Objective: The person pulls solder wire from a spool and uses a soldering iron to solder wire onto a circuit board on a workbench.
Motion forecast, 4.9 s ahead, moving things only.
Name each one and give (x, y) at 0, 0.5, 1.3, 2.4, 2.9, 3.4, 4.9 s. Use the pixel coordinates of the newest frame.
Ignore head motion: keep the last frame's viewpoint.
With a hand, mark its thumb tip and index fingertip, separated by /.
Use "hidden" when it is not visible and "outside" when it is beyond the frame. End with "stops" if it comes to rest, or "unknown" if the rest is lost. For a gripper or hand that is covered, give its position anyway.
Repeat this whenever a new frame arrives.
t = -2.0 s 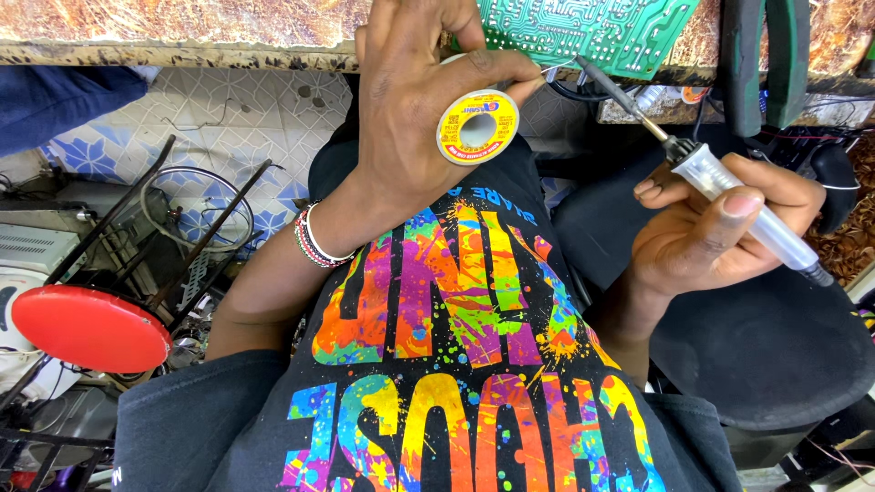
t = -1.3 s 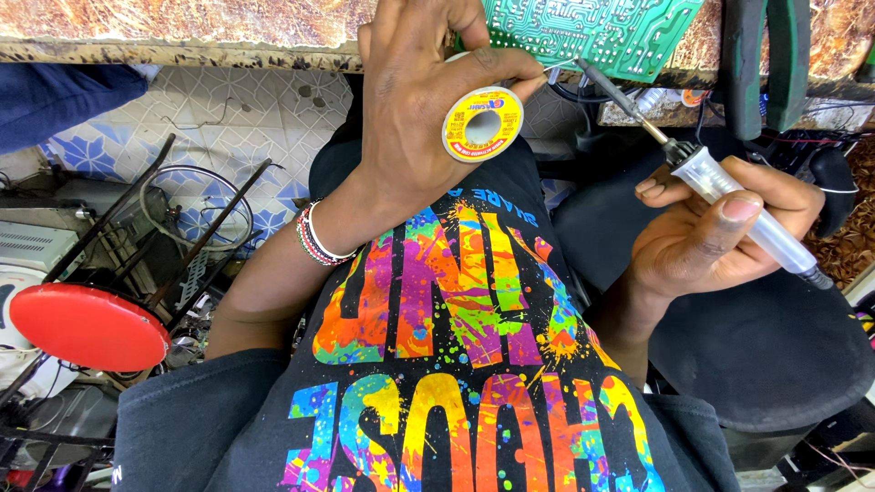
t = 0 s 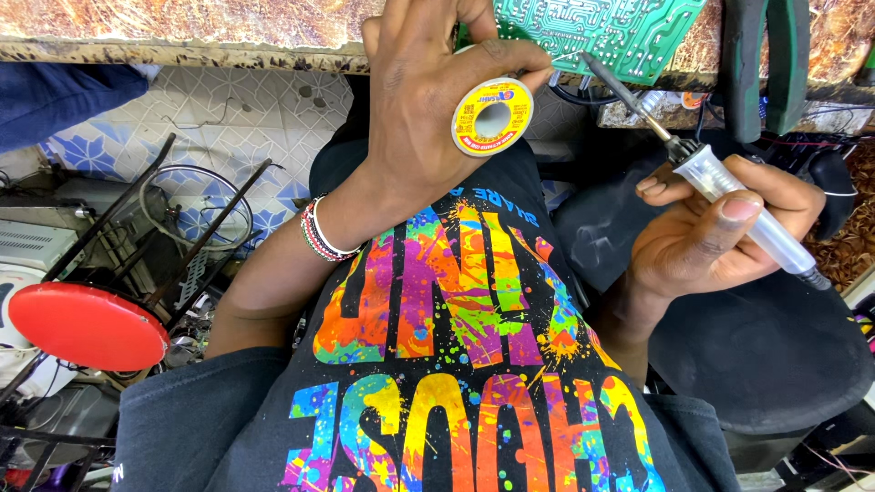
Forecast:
left hand: (548, 65)/(545, 62) (545, 64)/(538, 59) (546, 64)/(542, 55) (541, 70)/(543, 71) (541, 64)/(539, 66) (542, 64)/(541, 61) (529, 69)/(537, 75)
right hand: (749, 203)/(742, 173) (744, 209)/(741, 175) (742, 206)/(737, 171) (738, 207)/(733, 174) (731, 207)/(729, 174) (729, 206)/(728, 173) (736, 202)/(733, 167)

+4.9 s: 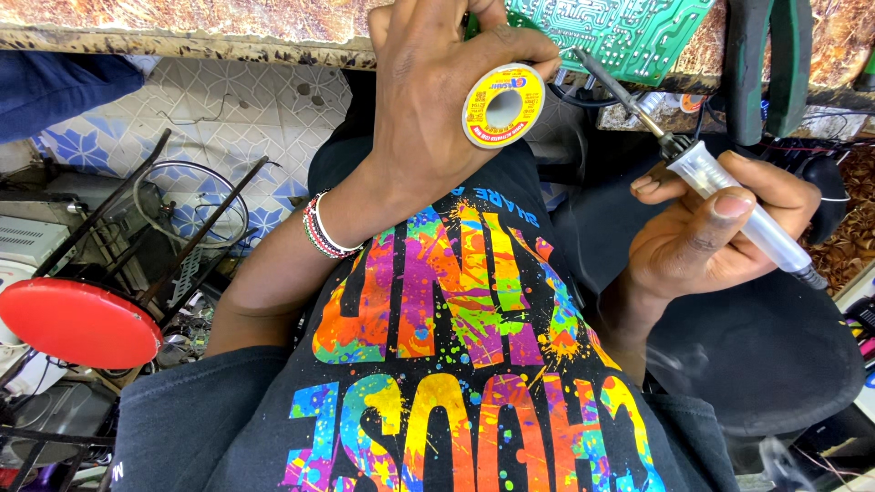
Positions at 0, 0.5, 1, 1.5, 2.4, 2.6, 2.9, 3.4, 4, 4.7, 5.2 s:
solder wire spool with yellow label: (503, 107) (466, 98) (406, 50) (459, 183) (440, 190) (415, 160) (427, 184) (431, 182) (427, 174) (378, 168) (431, 119)
soldering iron with clear handle: (708, 176) (712, 177) (718, 94) (676, 176) (716, 198) (742, 178) (677, 196) (701, 199) (713, 192) (783, 178) (734, 168)
green circuit board: (610, 30) (610, 30) (592, 27) (562, 23) stops
left hand: (537, 68)/(545, 74) (530, 50)/(514, 54) (495, 23)/(464, 49) (538, 197)/(517, 181) (529, 243)/(529, 213) (495, 198)/(515, 164) (503, 199)/(512, 169) (512, 202)/(496, 190) (500, 196)/(495, 180) (500, 173)/(483, 166) (514, 86)/(501, 74)
right hand: (739, 204)/(735, 170) (746, 208)/(741, 173) (689, 121)/(723, 77) (594, 212)/(607, 214) (559, 246)/(625, 263) (590, 215)/(641, 235) (539, 230)/(592, 241) (575, 247)/(561, 231) (581, 221)/(626, 235) (616, 219)/(679, 229) (756, 240)/(774, 175)

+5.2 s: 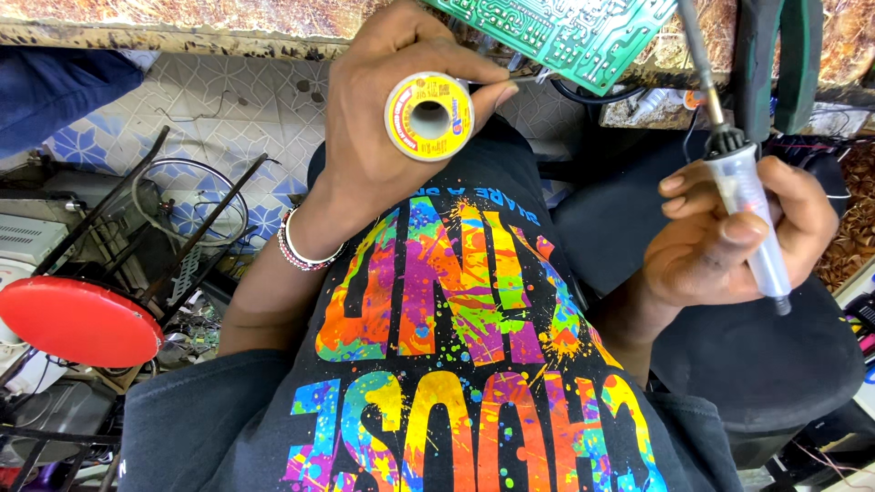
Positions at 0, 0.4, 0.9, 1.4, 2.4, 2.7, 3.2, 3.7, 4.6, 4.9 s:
solder wire spool with yellow label: (429, 118) (438, 106) (446, 105) (448, 109) (449, 115) (445, 114) (447, 112) (445, 110) (455, 105) (454, 104)
soldering iron with clear handle: (733, 167) (701, 184) (694, 182) (693, 183) (689, 189) (684, 187) (683, 184) (676, 181) stops
left hand: (513, 85)/(500, 72) (518, 70)/(506, 59) (522, 68)/(509, 57) (523, 68)/(511, 60) (521, 76)/(509, 65) (520, 74)/(505, 64) (520, 73)/(507, 65) (515, 68)/(501, 64) (524, 63)/(510, 59) (526, 62)/(511, 60)
right hand: (754, 239)/(773, 174) (752, 221)/(735, 184) (738, 214)/(723, 180) (739, 214)/(722, 180) (738, 218)/(719, 185) (729, 215)/(710, 182) (726, 217)/(710, 182) (719, 218)/(707, 177) stops

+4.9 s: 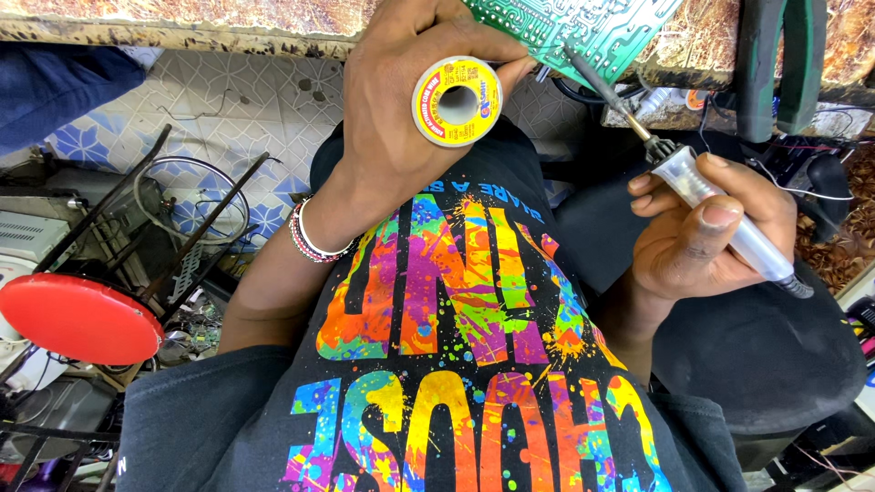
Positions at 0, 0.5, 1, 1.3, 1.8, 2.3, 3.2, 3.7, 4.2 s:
solder wire spool with yellow label: (457, 101) (457, 100) (465, 105) (466, 105) (432, 102) (246, 6) outside stops
soldering iron with clear handle: (686, 176) (685, 175) (691, 180) (687, 181) (697, 189) (733, 131) (643, 52) (679, 92) (679, 131)
green circuit board: (574, 26) (574, 26) (574, 26) (574, 26) (574, 26) (574, 26) outside outside outside
left hand: (529, 58)/(514, 56) (525, 55)/(514, 58) (534, 61)/(522, 56) (535, 62)/(522, 57) (508, 62)/(498, 58) outside (445, 88)/(424, 2) (450, 37)/outside (471, 51)/outside
right hand: (725, 212)/(715, 172) (721, 212)/(714, 168) (732, 217)/(721, 176) (729, 214)/(716, 175) (745, 231)/(731, 192) (760, 188)/(705, 202) (520, 122)/(583, 64) (607, 100)/(619, 102) (574, 164)/(617, 166)

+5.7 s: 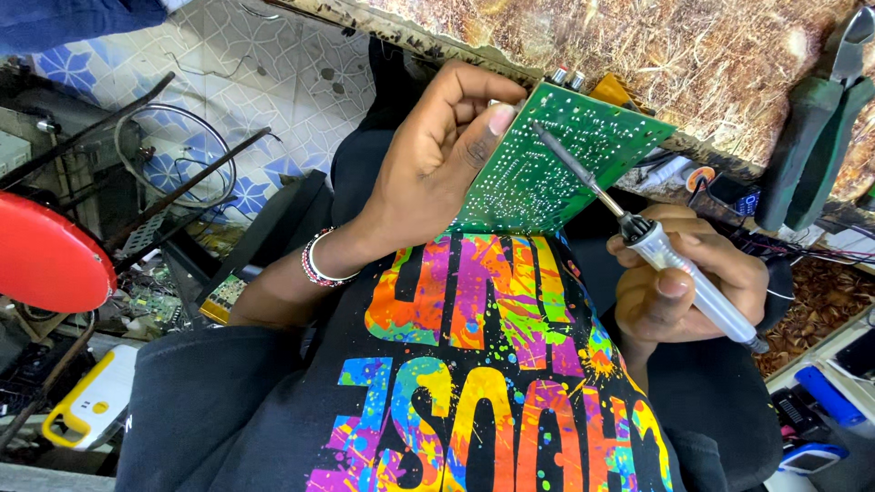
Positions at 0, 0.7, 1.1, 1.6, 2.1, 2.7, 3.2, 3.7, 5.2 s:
left hand: (501, 116)/(523, 97) (504, 115)/(504, 114) (502, 115)/(503, 115) (503, 117)/(506, 116) (503, 119)/(505, 115) (503, 118)/(506, 114) (504, 119)/(506, 118) (506, 119)/(506, 116) (509, 119)/(539, 109)
right hand: (676, 275)/(685, 242) (681, 285)/(687, 246) (677, 285)/(681, 247) (676, 286)/(677, 247) (677, 288)/(678, 249) (681, 289)/(686, 251) (686, 293)/(689, 255) (681, 295)/(679, 252) (698, 303)/(702, 260)

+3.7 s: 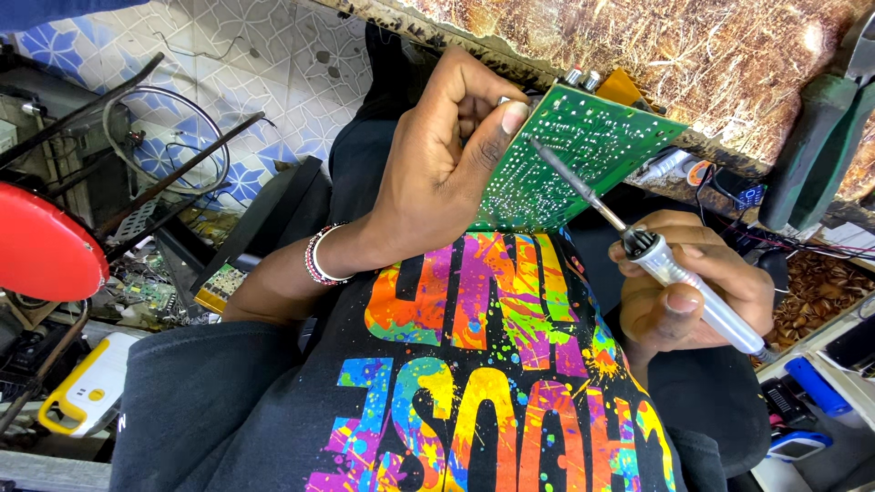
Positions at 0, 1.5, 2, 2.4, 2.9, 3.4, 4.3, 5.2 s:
green circuit board: (571, 157) (568, 162) (555, 161) (554, 163) stops
left hand: (515, 114)/(513, 110) (518, 113)/(548, 102) (509, 117)/(531, 126) (509, 116)/(529, 130) (508, 115)/(529, 130) stops
right hand: (689, 297)/(687, 252) (706, 305)/(710, 261) (695, 296)/(696, 251) (694, 295)/(694, 252) (689, 295)/(690, 254) (685, 297)/(681, 251) stops

